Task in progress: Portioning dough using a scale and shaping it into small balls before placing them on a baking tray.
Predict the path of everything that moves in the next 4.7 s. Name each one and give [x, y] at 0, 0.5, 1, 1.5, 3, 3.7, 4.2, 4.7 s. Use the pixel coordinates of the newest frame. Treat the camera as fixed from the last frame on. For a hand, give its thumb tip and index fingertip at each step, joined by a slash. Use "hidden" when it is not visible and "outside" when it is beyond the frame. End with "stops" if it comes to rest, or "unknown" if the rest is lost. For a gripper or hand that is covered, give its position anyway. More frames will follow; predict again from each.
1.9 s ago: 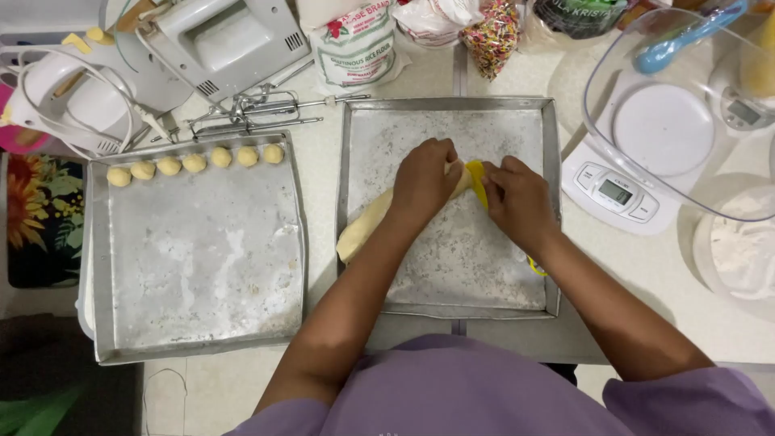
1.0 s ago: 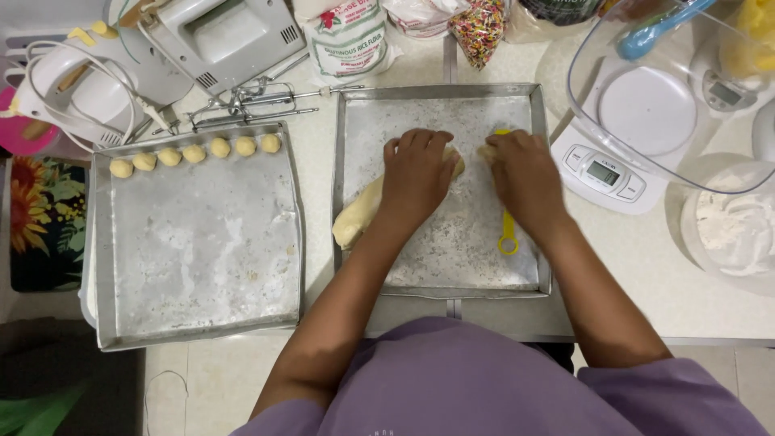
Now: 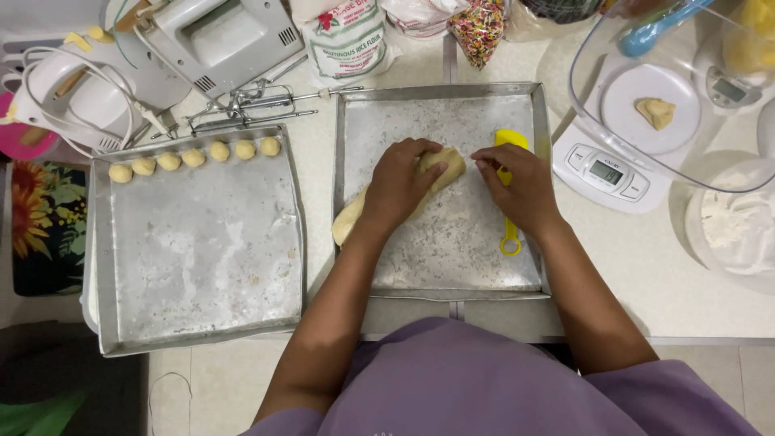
large log of dough: [397, 195] [397, 194] [397, 194] [398, 194] [389, 180] stops
small piece of dough: [655, 113] [655, 113] [655, 113] [655, 113] [655, 113] [655, 113] [654, 110] [625, 76]
left hand: [442, 164]/[439, 150] [439, 158]/[435, 155] [428, 144]/[432, 148] [422, 145]/[425, 140] [354, 143]/[345, 141] [390, 134]/[386, 132] [392, 134]/[391, 131] [407, 135]/[399, 127]
right hand: [482, 160]/[472, 156] [483, 158]/[476, 157] [482, 158]/[474, 158] [480, 159]/[473, 159] [482, 159]/[475, 160] [489, 160]/[481, 156] [643, 110]/[657, 87] [616, 72]/[630, 53]

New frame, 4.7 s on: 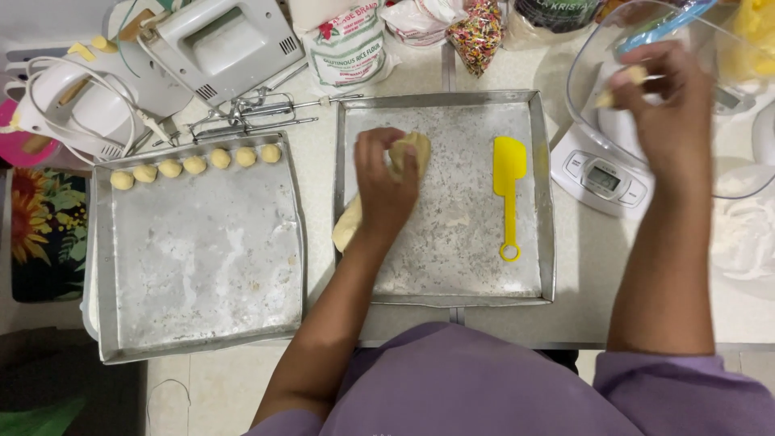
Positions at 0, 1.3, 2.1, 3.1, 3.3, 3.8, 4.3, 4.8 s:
yellow plastic spatula: [509, 193] [509, 193] [509, 193] [509, 193] [509, 193] [508, 193] [491, 203] [483, 197]
small piece of dough: [621, 85] [455, 154] [456, 162] [462, 161] [468, 166] [468, 185] hidden hidden
left hand: [407, 143]/[399, 135] [460, 162]/[451, 141] [445, 158]/[451, 156] [465, 170]/[459, 142] [458, 165]/[459, 157] [468, 191]/[463, 174] [460, 186]/[457, 175] [452, 187]/[453, 186]
right hand: [612, 81]/[625, 63] [458, 154]/[457, 134] [450, 171]/[454, 143] [462, 157]/[459, 151] [493, 147]/[477, 126] [497, 178]/[504, 152] [481, 174]/[481, 171] [469, 163]/[465, 160]

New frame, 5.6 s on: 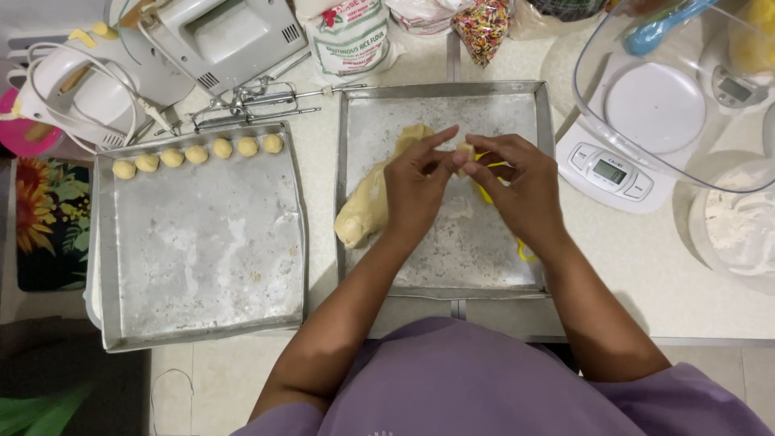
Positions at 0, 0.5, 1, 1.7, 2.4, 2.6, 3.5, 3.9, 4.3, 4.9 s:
yellow plastic spatula: [499, 200] [499, 200] [499, 200] [499, 200] [499, 200] [499, 200] [507, 190] [521, 184] [501, 197] [496, 191]
small piece of dough: [465, 153] [670, 104] [673, 97] stops
left hand: [464, 153]/[454, 127] [414, 146]/[413, 127] [408, 136]/[411, 127] [412, 138]/[407, 136] [405, 138]/[402, 146] [409, 138]/[403, 142] [428, 157]/[427, 143] [470, 172]/[479, 163] [472, 172]/[466, 178] [461, 170]/[462, 173]
right hand: [464, 165]/[467, 138] [677, 102]/[678, 86] [473, 151]/[465, 149] [471, 156]/[466, 155] [475, 151]/[470, 149] [528, 119]/[522, 117] [497, 173]/[504, 144] [518, 151]/[522, 135] [495, 171]/[493, 163] [488, 171]/[492, 159]

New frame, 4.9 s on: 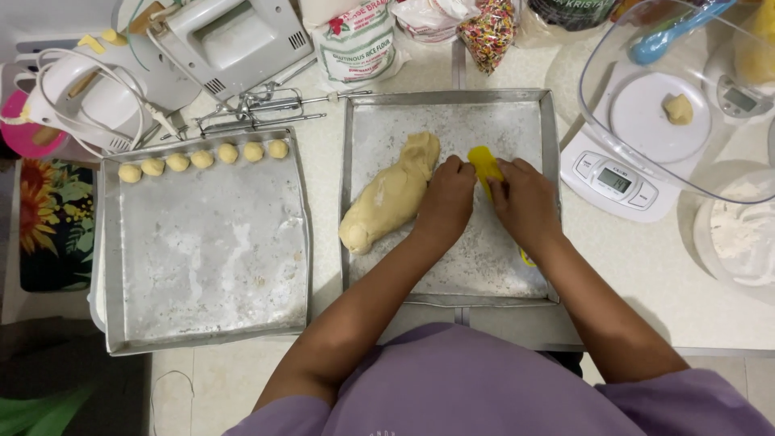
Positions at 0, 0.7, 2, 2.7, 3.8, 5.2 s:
left hand: [465, 179]/[466, 181] [409, 153]/[411, 143] [410, 157]/[404, 156] [423, 159]/[408, 150] [412, 155]/[407, 153] [404, 148]/[399, 150]
right hand: [491, 180]/[495, 168] [674, 88]/[676, 82] [480, 164]/[474, 164] [480, 166]/[473, 163] [481, 161]/[474, 160] [485, 154]/[477, 152]

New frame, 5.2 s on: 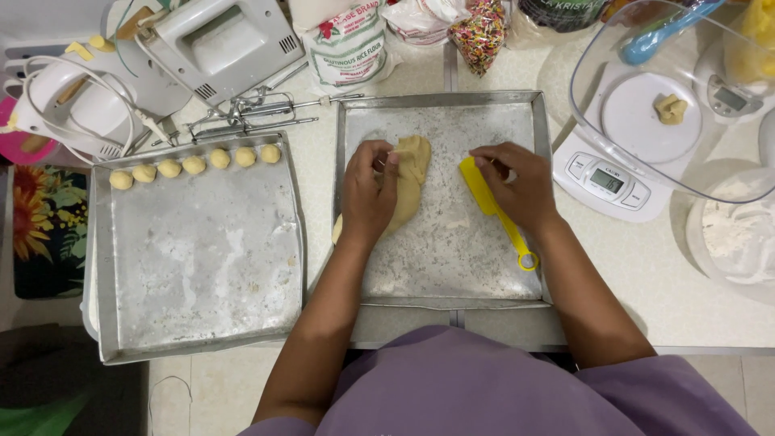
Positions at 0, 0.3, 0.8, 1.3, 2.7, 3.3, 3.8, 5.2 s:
yellow plastic spatula: [496, 207] [496, 207] [496, 207] [496, 207] [496, 207] [496, 207] [496, 207] [505, 168]
small piece of dough: [670, 109] [670, 109] [670, 109] [669, 110] [450, 156] [455, 166] [454, 162] [389, 139]
left hand: [396, 151]/[391, 154] [391, 155]/[391, 151] [389, 155]/[390, 153] [389, 156]/[391, 152] [444, 158]/[445, 137] [461, 175]/[453, 161] [446, 165]/[444, 159] [383, 141]/[383, 122]
right hand: [477, 157]/[469, 154] [637, 86]/[634, 69] [695, 86]/[708, 81] [663, 114]/[679, 98] [445, 174]/[448, 134] [457, 163]/[456, 160] [452, 167]/[451, 153] [485, 152]/[485, 140]

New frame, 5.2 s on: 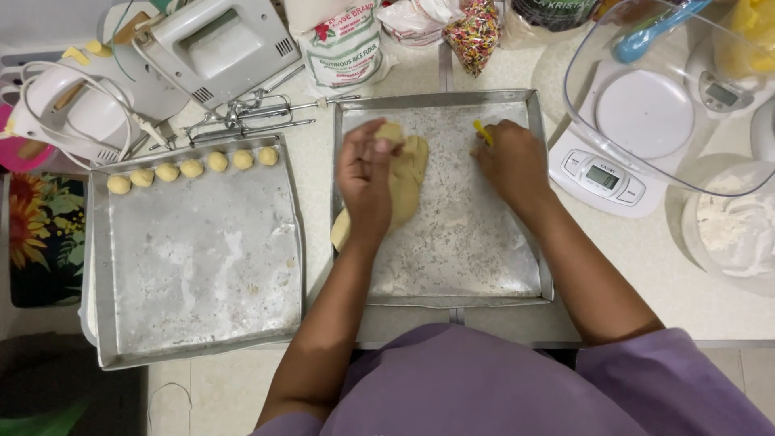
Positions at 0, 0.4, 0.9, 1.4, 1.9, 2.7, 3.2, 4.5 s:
yellow plastic spatula: [503, 166] [473, 166] [505, 169] [509, 191] [492, 193] [501, 205] stops
small piece of dough: [389, 136] [349, 138] [451, 174] [474, 179] hidden hidden [583, 120] [660, 108]
left hand: [381, 139]/[382, 120] [349, 149]/[339, 131] [457, 187]/[452, 176] [477, 181]/[471, 173] [467, 175]/[466, 178] [477, 167]/[469, 158] [438, 173]/[443, 153] [406, 162]/[407, 150]
right hand: [482, 150]/[482, 138] [426, 152]/[428, 145] [492, 127]/[488, 116] [496, 155]/[498, 153] [475, 151]/[474, 158] [502, 151]/[502, 134] [574, 130]/[591, 109] [480, 150]/[470, 149]

